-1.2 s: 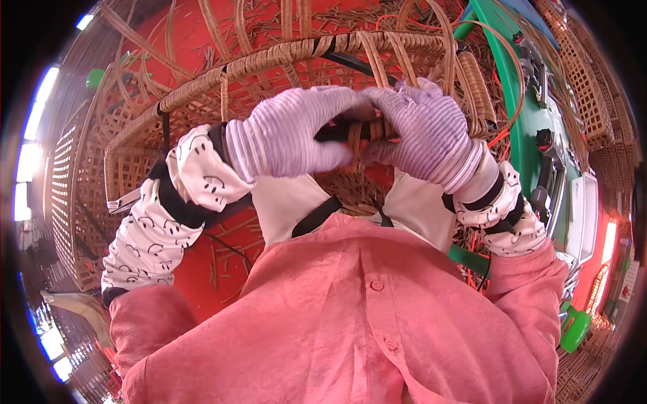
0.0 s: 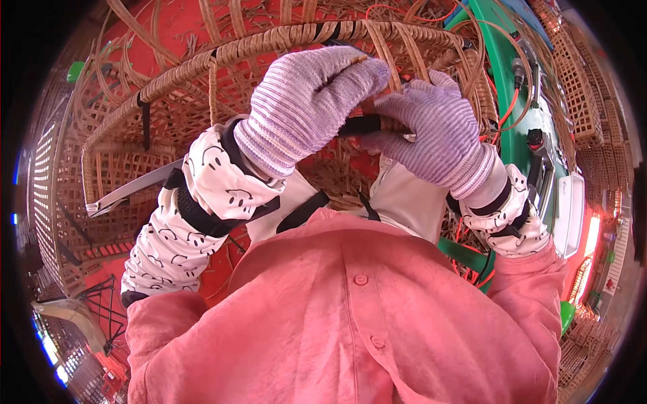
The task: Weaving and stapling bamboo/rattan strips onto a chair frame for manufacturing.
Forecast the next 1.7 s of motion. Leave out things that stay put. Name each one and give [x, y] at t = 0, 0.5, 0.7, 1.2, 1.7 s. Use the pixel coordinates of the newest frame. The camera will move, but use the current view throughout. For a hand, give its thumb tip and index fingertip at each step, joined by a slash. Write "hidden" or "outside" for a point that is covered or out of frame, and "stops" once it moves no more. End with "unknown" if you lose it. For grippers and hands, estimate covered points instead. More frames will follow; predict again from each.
thin brown rattan strip: [385, 122] [372, 127] [370, 128] [367, 133] [372, 133]
left hand: [372, 80]/[379, 77] [352, 189]/[370, 178] [357, 199]/[362, 190] [349, 146]/[343, 140] [348, 146]/[356, 121]

